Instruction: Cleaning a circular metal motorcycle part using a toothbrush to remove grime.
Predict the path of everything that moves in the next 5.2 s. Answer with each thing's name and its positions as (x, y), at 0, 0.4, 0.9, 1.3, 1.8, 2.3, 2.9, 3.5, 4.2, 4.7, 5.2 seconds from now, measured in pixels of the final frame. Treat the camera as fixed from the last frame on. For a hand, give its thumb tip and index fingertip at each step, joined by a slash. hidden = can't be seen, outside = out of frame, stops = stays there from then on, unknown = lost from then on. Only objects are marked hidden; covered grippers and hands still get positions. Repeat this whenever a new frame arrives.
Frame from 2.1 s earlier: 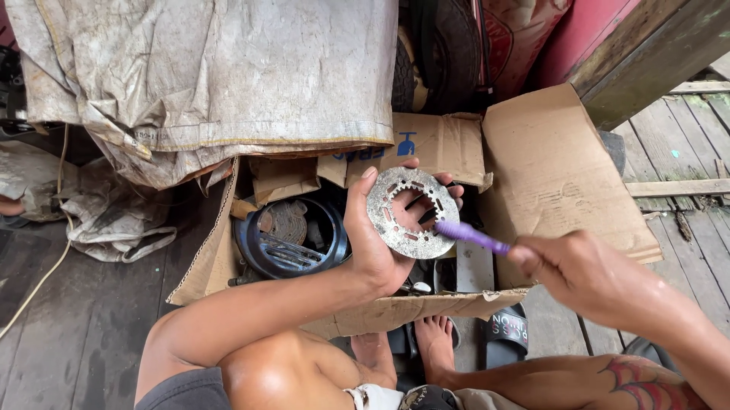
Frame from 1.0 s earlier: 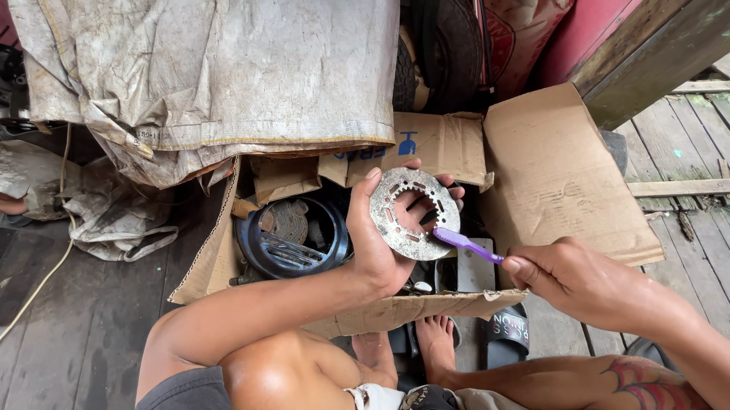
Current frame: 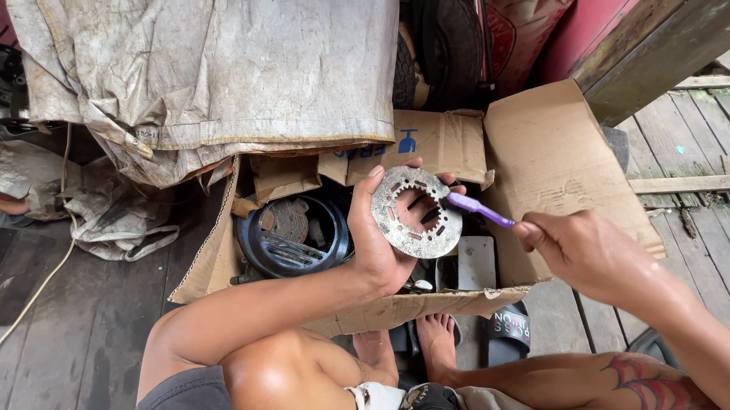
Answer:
round metal clutch plate: (416, 212) (415, 212) (416, 214) (415, 206) (412, 204) (406, 202) (405, 200) (404, 196) (410, 203) stops
purple toothbrush: (485, 212) (467, 252) (472, 232) (465, 243) (469, 237) (483, 212) (482, 216) (467, 246) (472, 227) (467, 231) (476, 215)
left hand: (375, 175)/(414, 161) (374, 174)/(414, 162) (378, 174)/(415, 165) (371, 170)/(413, 155) (365, 170)/(408, 149) (360, 168)/(400, 147) (359, 168)/(398, 143) (358, 162)/(400, 140) (369, 168)/(410, 144) stops
right hand: (523, 229)/(535, 254) (505, 268)/(524, 299) (510, 250)/(522, 280) (500, 260)/(519, 290) (505, 252)/(524, 284) (515, 232)/(525, 264) (513, 234)/(533, 273) (500, 259)/(520, 291) (506, 242)/(522, 276) (501, 256)/(518, 287) (513, 237)/(526, 266)

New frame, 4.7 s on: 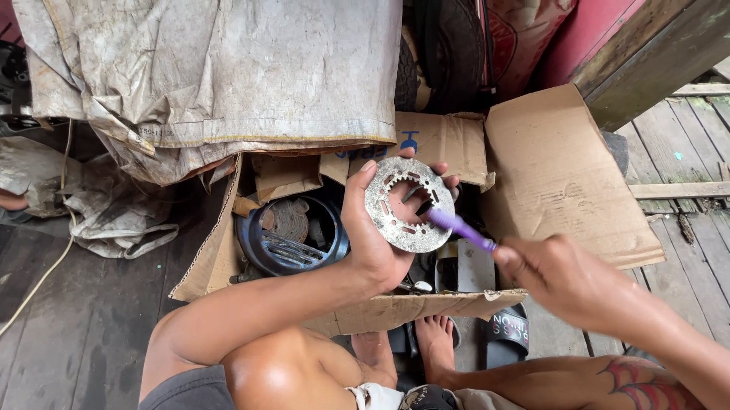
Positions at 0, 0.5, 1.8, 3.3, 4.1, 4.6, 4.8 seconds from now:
purple toothbrush: (467, 231) (475, 215) (462, 249) (471, 233) (473, 223) (479, 230) (493, 209)
left hand: (368, 169)/(407, 151) (368, 170)/(407, 146) (365, 169)/(406, 149) (371, 169)/(410, 152) (375, 169)/(413, 150) (376, 163)/(423, 146) (376, 165)/(424, 150)
right hand: (500, 256)/(516, 287) (512, 237)/(524, 267) (503, 268)/(527, 301) (508, 260)/(522, 291) (508, 242)/(525, 278) (517, 248)/(535, 282) (528, 228)/(542, 263)

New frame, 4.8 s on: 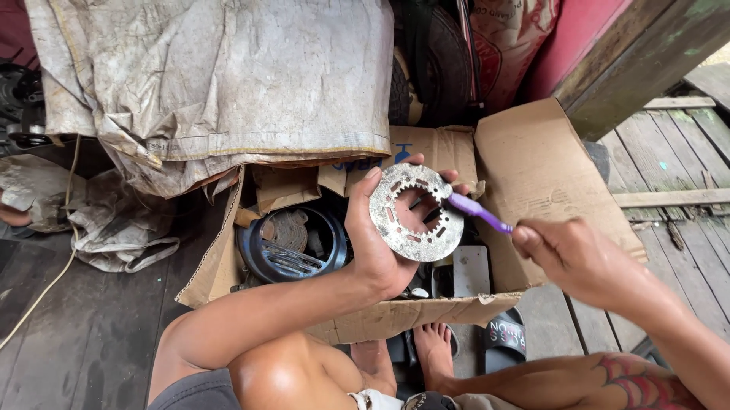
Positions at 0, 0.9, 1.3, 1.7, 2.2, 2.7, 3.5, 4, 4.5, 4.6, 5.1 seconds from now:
round metal clutch plate: (416, 212) (450, 251) (451, 253) (451, 256) (449, 259) (455, 248) (465, 215) (475, 212) (448, 197) (436, 197) (410, 215)
purple toothbrush: (486, 215) (468, 258) (474, 259) (480, 249) (479, 238) (492, 230) (524, 251) (514, 274) (536, 245) (521, 253) (480, 267)
left hand: (373, 173)/(418, 159) (440, 197)/(487, 212) (450, 205)/(489, 218) (450, 210)/(489, 223) (437, 209)/(477, 220) (437, 200)/(484, 205) (438, 169)/(494, 167) (440, 170)/(495, 167) (406, 158)/(457, 146) (391, 156)/(444, 142) (367, 173)/(420, 162)
right hand: (520, 234)/(534, 267) (502, 267)/(520, 291) (511, 262)/(514, 272) (511, 254)/(520, 263) (513, 245)/(516, 256) (525, 241)/(532, 263) (556, 265)/(559, 293) (542, 288)/(560, 326) (565, 268)/(564, 302) (552, 274)/(552, 307) (518, 282)/(523, 308)

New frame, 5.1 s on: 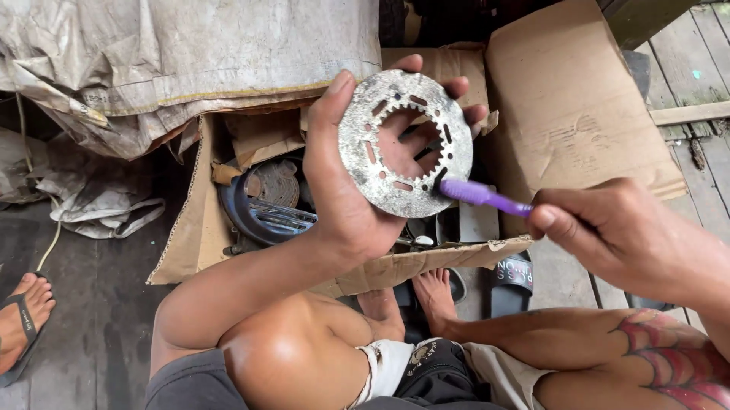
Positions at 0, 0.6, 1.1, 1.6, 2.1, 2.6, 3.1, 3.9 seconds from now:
round metal clutch plate: (406, 143) (340, 152) (346, 151) (375, 161) (383, 165) stops
purple toothbrush: (494, 199) (469, 208) (514, 174) (484, 172) (479, 158) (468, 179) (454, 201) (448, 223)
left hand: (340, 85)/(415, 62) (258, 109)/(333, 77) (265, 104)/(339, 76) (310, 112)/(377, 88) (320, 116)/(380, 91) (331, 120)/(390, 91) (322, 119)/(386, 90) (328, 122)/(392, 91)
right hand: (542, 215)/(544, 243) (511, 215)/(530, 245) (549, 186)/(556, 216) (518, 177)/(548, 230) (511, 172)/(529, 206) (502, 194)/(519, 221) (491, 215)/(506, 241) (480, 235)/(497, 257)

